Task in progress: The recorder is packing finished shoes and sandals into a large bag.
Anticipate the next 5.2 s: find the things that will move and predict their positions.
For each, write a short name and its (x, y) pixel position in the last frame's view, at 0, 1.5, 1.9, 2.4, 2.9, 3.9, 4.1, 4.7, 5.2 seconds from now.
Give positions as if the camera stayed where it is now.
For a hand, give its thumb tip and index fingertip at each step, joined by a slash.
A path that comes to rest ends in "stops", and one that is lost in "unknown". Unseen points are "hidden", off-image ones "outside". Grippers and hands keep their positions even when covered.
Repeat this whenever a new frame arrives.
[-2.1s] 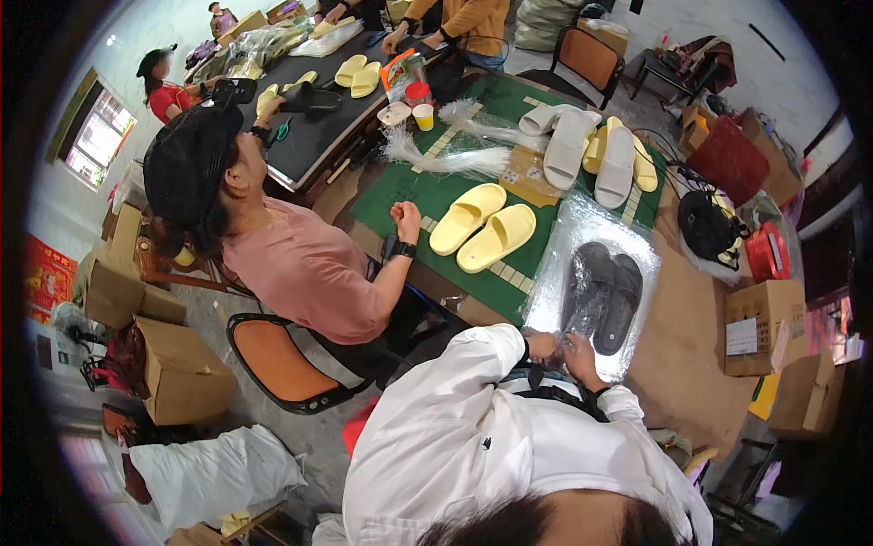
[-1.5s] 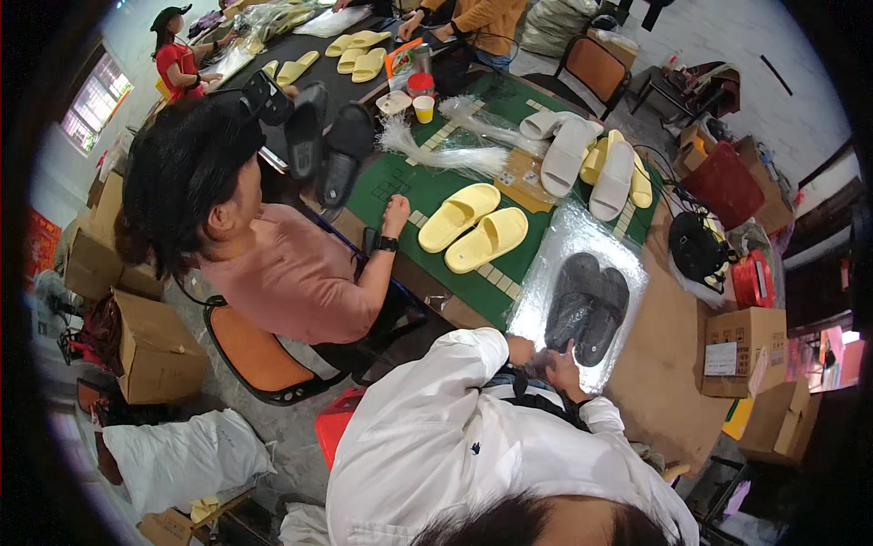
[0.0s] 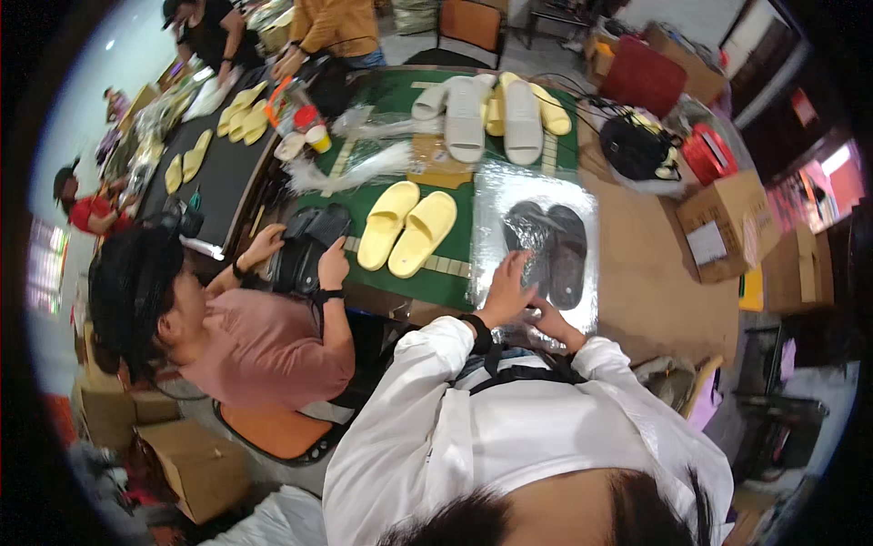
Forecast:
pair of black slippers in a clear bag: (546, 255) (624, 265) (629, 265) stops
yellow slipper: (423, 233) (423, 233) (423, 233) (423, 233) (426, 231) (450, 159) (483, 157) (496, 216) (472, 230)
yellow slipper: (387, 224) (387, 224) (387, 224) (387, 224) (387, 224) (436, 220) (463, 204) (453, 233) (501, 198)
left hand: (533, 286)/(526, 252) (496, 238)/(494, 233) (486, 239)/(484, 236) (462, 247)/(462, 241) (442, 242)/(435, 227) (472, 180)/(467, 161) (518, 193)/(514, 172) (538, 245)/(537, 222) (527, 248)/(531, 230)
right hand: (527, 320)/(523, 298) (682, 239)/(666, 235) (657, 268)/(651, 266) (567, 295)/(567, 289) (526, 334)/(528, 315) (527, 338)/(527, 316) (531, 339)/(532, 311) (552, 283)/(553, 267) (553, 280)/(556, 263)

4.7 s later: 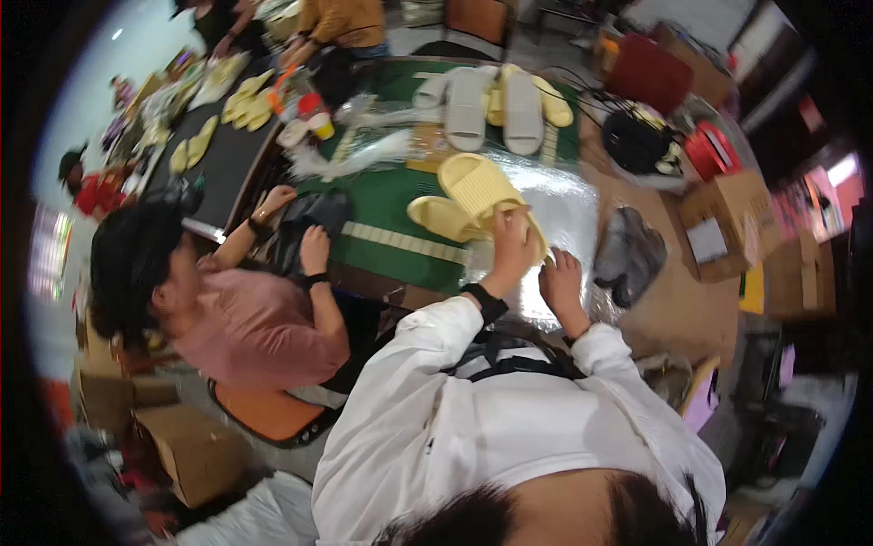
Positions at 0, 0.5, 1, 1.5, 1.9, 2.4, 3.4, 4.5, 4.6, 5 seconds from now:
yellow slipper: (488, 201) (466, 215) (463, 213) (467, 220) (460, 222) (446, 227) (526, 207) (508, 252) stops
yellow slipper: (446, 218) (496, 185) (491, 186) (491, 186) (491, 186) (507, 195) (555, 194) (544, 217) stops
left hand: (530, 230)/(529, 208) (520, 234)/(524, 216) (469, 245)/(455, 220) (480, 253)/(468, 232) (471, 247)/(463, 239) (456, 244)/(437, 234) (529, 235)/(510, 207) (503, 286)/(506, 263) (503, 287)/(506, 264) (508, 301)/(515, 277)
right hand: (546, 271)/(547, 255) (546, 267)/(550, 250) (535, 278)/(538, 263) (523, 328)/(527, 312) (526, 331)/(528, 303) (535, 334)/(540, 309) (526, 322)/(524, 309) (542, 283)/(548, 272) (543, 278)/(550, 268) (544, 259)/(546, 261)

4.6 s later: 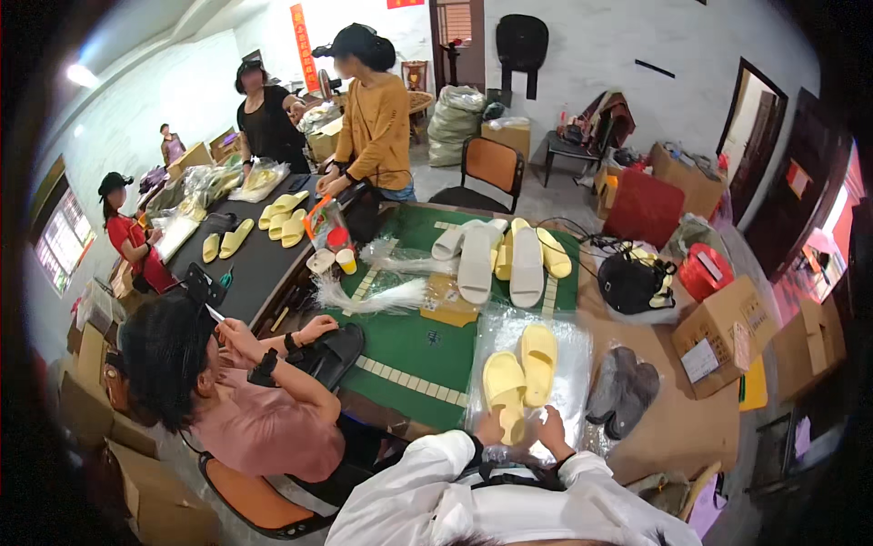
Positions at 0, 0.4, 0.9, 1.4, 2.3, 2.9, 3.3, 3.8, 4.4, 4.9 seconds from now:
yellow slipper: (505, 394) (505, 399) (505, 399) (508, 398) (509, 399) (527, 389) (577, 415) (571, 467) (543, 459) (528, 431)
yellow slipper: (539, 363) (536, 364) (538, 372) (549, 388) (545, 379) (562, 376) (592, 401) (586, 469) (574, 441) (565, 424)
left hand: (499, 427)/(503, 406) (504, 439)/(510, 418) (506, 443)/(511, 420) (505, 445)/(513, 420) (505, 448)/(515, 422) (500, 449)/(511, 435) (510, 449)/(520, 440) (504, 447)/(517, 433) (514, 422)/(523, 412) (519, 422)/(533, 413)
right hand: (537, 418)/(544, 409) (539, 401)/(542, 402) (550, 402)/(545, 406) (557, 423)/(565, 416) (517, 403)/(525, 392) (536, 392)/(540, 390) (587, 417)/(581, 412) (587, 468)/(577, 466) (558, 458)/(558, 456) (533, 441)/(542, 438)

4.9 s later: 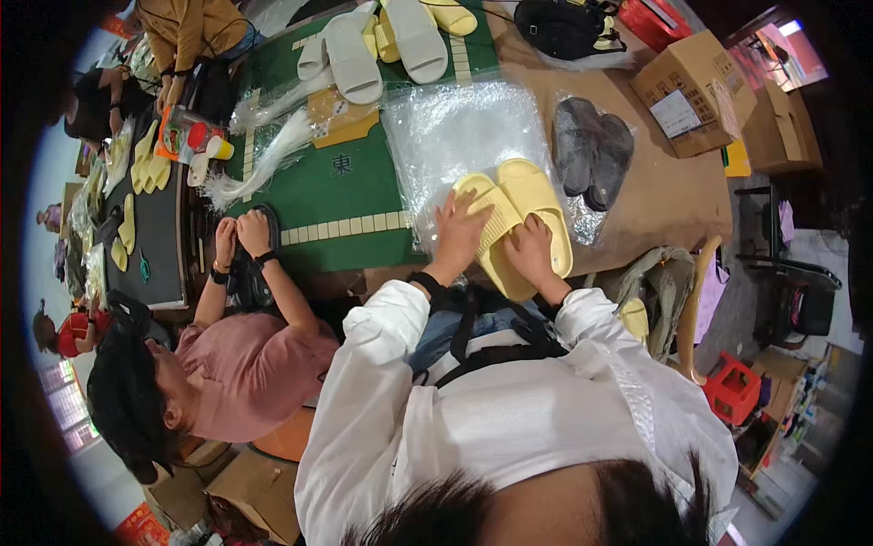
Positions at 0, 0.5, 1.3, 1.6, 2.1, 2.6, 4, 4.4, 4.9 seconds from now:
yellow slipper: (494, 235) (491, 193) stops
yellow slipper: (536, 212) (544, 195) (534, 198) stops
clear plastic bag: (464, 167) (518, 184) (498, 195) (498, 192) (508, 196) stops
red plastic stool: hidden hidden hidden hidden hidden hidden (470, 432) (520, 486) hidden
large green woven sack of slippers: (645, 300) (645, 300) (645, 300) (645, 300) (645, 300) (645, 300) (653, 370) (652, 373) (651, 389)
left hand: (479, 224)/(493, 209) (506, 266)/(523, 258) (464, 250)/(473, 221) (457, 245)/(463, 213) (487, 290)/(495, 278) (478, 292)/(497, 289) (558, 315)/(560, 318) (569, 315)/(575, 319) (549, 324)/(550, 317)
right hand: (506, 241)/(514, 233) (515, 211)/(516, 205) (531, 290)/(524, 267) (521, 274)/(517, 257) (522, 274)/(522, 267) (611, 365)/(606, 345) (440, 427)/(430, 427) (529, 429)/(529, 433) (582, 405)/(583, 408)

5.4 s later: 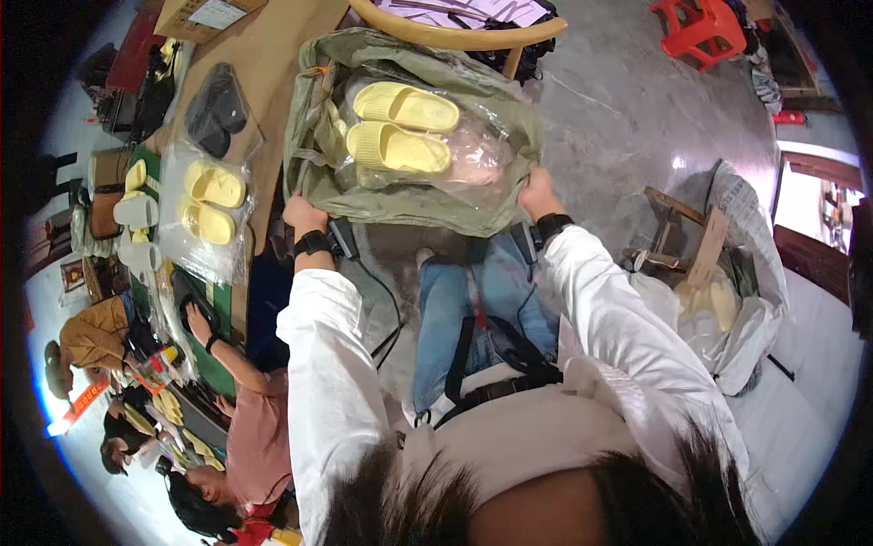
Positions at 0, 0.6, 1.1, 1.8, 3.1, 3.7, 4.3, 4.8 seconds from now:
large green woven sack of slippers: (412, 134) (435, 133) (434, 130) (437, 71) stops
left hand: (319, 208)/(301, 191) (294, 217)/(310, 206) (320, 233)/(318, 231) (358, 307)/(360, 299) (278, 284)/(261, 276) (243, 252)/(212, 244) (242, 243)/(228, 235) (248, 249)/(240, 241)
right hand: (518, 178)/(523, 175) (603, 78)/(575, 77) (590, 102)/(579, 99) (355, 263)/(324, 239) (278, 235)/(249, 222) (267, 224)/(248, 214) (265, 221)/(234, 211) (263, 204)/(251, 186)

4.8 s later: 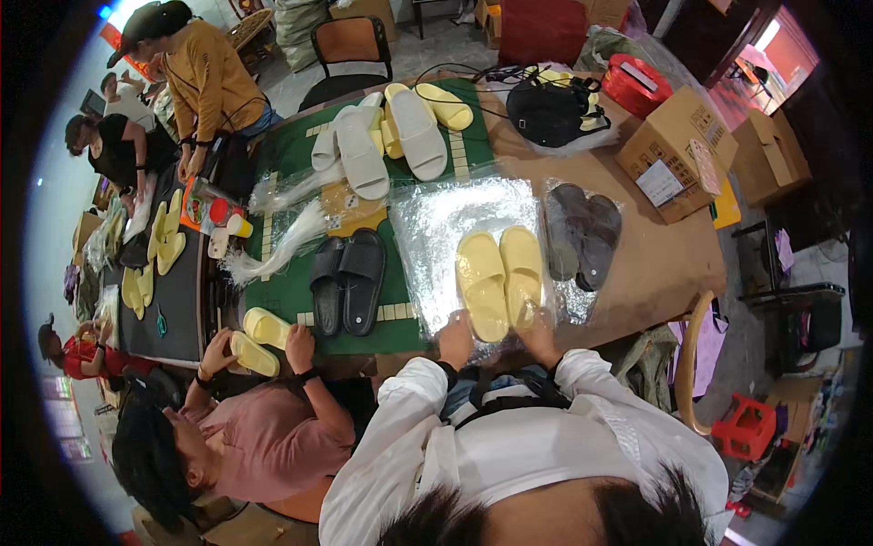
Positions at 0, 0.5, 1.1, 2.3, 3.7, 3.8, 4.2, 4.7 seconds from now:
yellow slipper: (482, 285) (475, 291) (471, 296) (461, 281) stops
yellow slipper: (522, 276) (514, 277) (504, 260) (499, 263) stops
clear plastic bag: (501, 278) (492, 283) (488, 280) (479, 272) stops
left hand: (462, 331)/(462, 316) (463, 333)/(463, 325) (462, 336)/(463, 325) (460, 346)/(458, 329) stops
right hand: (515, 330)/(524, 308) (515, 326)/(516, 332) (499, 348)/(500, 345) (494, 360)/(486, 342) (485, 335)/(489, 319) (484, 333)/(491, 321) (483, 335)/(482, 320) (494, 347)/(477, 333)

